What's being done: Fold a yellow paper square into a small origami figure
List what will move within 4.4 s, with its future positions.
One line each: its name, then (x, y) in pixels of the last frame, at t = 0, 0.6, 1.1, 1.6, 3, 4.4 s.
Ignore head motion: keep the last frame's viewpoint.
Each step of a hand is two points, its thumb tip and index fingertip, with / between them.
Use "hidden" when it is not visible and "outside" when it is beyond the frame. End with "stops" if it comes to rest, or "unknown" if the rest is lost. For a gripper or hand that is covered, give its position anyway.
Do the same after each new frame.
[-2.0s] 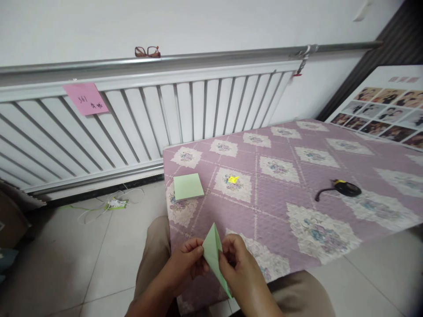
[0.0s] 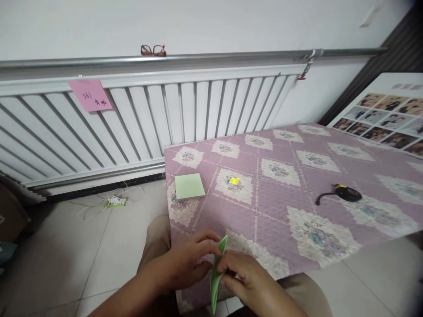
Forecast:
folded light green origami paper: (217, 273) (227, 291) (223, 267) (223, 274) (228, 234) (220, 234)
left hand: (210, 263)/(229, 260) (219, 288)/(216, 287) (219, 270)/(216, 272) (219, 275)/(217, 272) (220, 241)/(218, 239) (215, 248)/(211, 249)
right hand: (222, 277)/(218, 280) (230, 283)/(236, 288) (228, 258)/(228, 265) (228, 286)/(228, 275) (228, 258)/(223, 253) (217, 246)/(216, 245)

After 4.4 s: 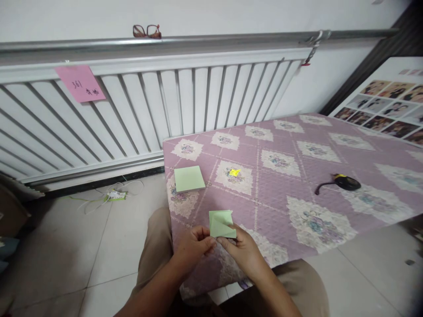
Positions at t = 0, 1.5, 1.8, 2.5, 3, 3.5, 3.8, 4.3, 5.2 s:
folded light green origami paper: (221, 225) (221, 227) (224, 231) (223, 231) (216, 233) (214, 235) stops
left hand: (217, 239)/(212, 240) (221, 240)/(219, 244) (223, 244)/(221, 247) (220, 239)/(220, 245) (214, 242)/(214, 243) (211, 252)/(208, 259) (196, 239)/(201, 237) (203, 247)/(211, 241) (205, 250)/(210, 245)
right hand: (219, 236)/(218, 235) (224, 236)/(224, 234) (229, 226)/(228, 232) (227, 220)/(230, 213) (220, 221)/(221, 229) (216, 225)/(217, 230) stops

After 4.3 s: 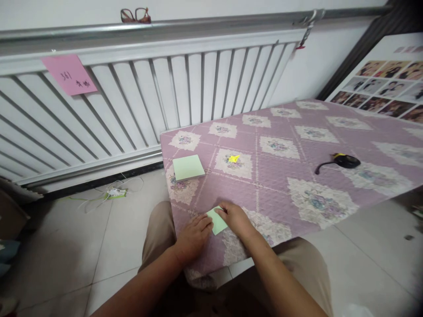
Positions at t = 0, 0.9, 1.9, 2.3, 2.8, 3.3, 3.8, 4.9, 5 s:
right hand: (217, 210)/(217, 214) (217, 210)/(218, 214) (232, 223)/(231, 218) (231, 227)/(230, 217) (232, 225)/(230, 218) (235, 228)/(233, 224) stops

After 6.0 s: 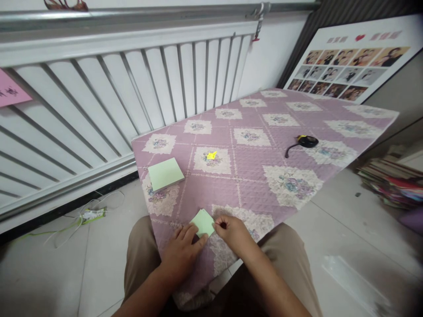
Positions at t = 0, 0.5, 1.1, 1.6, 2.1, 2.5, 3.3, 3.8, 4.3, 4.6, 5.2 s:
left hand: (194, 245)/(206, 236) (195, 246)/(207, 236) (198, 248)/(208, 237) (206, 256)/(210, 236) (196, 252)/(204, 238) (192, 251)/(204, 238) (189, 250)/(198, 230) (192, 247)/(197, 224) (195, 228)/(192, 223) stops
right hand: (216, 224)/(217, 231) (217, 224)/(218, 228) (217, 225)/(214, 225) (203, 256)/(196, 222) (204, 255)/(196, 223) (211, 267)/(200, 233) (208, 233)/(213, 229) (209, 235)/(214, 228) (211, 227)/(213, 222) (212, 228)/(212, 216) (212, 228)/(212, 215)

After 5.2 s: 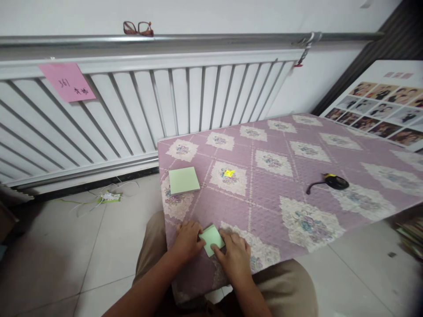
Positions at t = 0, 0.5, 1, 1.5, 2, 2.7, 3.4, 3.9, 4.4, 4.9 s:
right hand: (217, 244)/(219, 232) (217, 244)/(220, 231) (218, 246)/(219, 231) (217, 246)/(218, 230) (218, 244)/(217, 238) (221, 243)/(218, 239) (220, 241)/(219, 245) (222, 241)/(218, 235) (222, 242)/(218, 235) (222, 242)/(219, 240)

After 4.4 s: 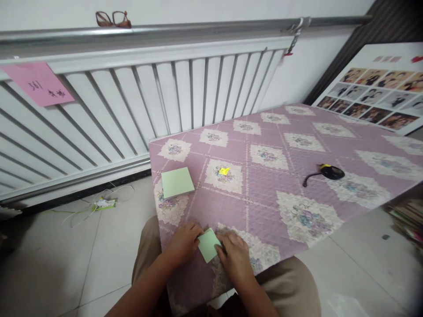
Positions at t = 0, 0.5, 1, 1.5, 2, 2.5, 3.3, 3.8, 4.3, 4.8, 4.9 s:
left hand: (197, 240)/(203, 238) (197, 239)/(202, 240) (197, 239)/(201, 240) (197, 239)/(202, 240) (197, 240)/(203, 238) (197, 239)/(200, 242) (198, 243)/(199, 245) (198, 245)/(198, 248) (198, 246)/(199, 249) (197, 250)/(201, 247) (197, 251)/(203, 246)
right hand: (219, 245)/(215, 238) (219, 245)/(216, 243) (219, 245)/(217, 243) (218, 245)/(215, 237) (217, 244)/(216, 244) (218, 244)/(217, 247) (220, 245)/(218, 250) (221, 248)/(221, 255) (221, 249)/(220, 254) stops

